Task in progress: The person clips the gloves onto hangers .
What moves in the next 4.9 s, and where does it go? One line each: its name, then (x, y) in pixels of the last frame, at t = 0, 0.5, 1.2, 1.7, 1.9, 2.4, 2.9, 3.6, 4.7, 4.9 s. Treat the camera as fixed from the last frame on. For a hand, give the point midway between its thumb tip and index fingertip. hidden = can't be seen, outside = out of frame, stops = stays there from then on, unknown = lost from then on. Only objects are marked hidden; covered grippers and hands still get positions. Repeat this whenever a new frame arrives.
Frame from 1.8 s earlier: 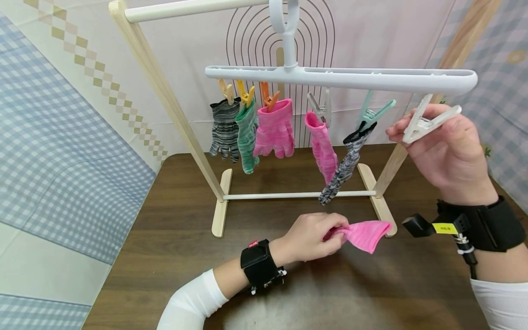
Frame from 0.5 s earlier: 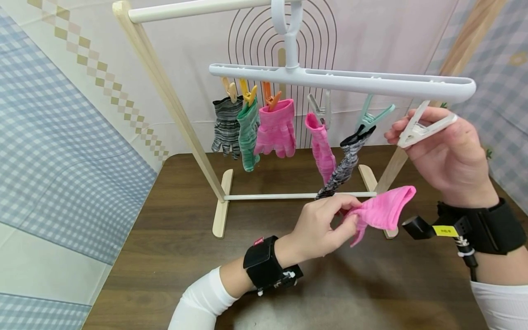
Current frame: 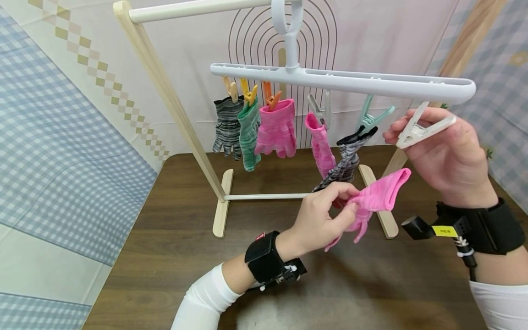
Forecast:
pink knit glove: (372, 200) (374, 195) (383, 194) (388, 187) (387, 188) (395, 191) (397, 188) (403, 184) (406, 142) (406, 142)
white plastic hanger with colored clips: (332, 80) (338, 81) (348, 82) (353, 81) (350, 83) (354, 89) (353, 89) (347, 87) stops
left hand: (358, 200) (359, 192) (362, 187) (363, 179) (363, 180) (370, 178) (373, 177) (364, 185) (342, 219) (336, 219)
right hand: (431, 125) (425, 124) (431, 127) (427, 123) (421, 126) (419, 133) (423, 132) (431, 126) (487, 152) (472, 172)

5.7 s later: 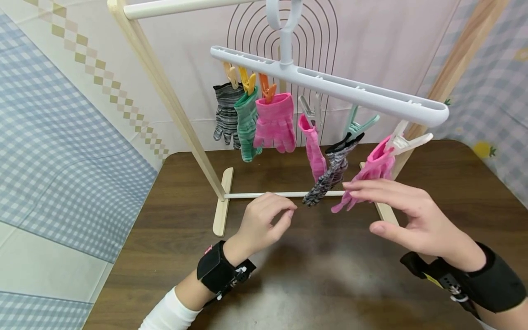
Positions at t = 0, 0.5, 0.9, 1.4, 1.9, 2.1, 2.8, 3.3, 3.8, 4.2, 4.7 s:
left hand: (296, 209) (291, 210) (289, 212) (287, 211) (286, 213) (286, 210) (287, 205) (290, 209) stops
right hand: (363, 211) (375, 181) (386, 170) (387, 169) (387, 174) (388, 175) (360, 208) (334, 225) (331, 205) (344, 183) (355, 162)

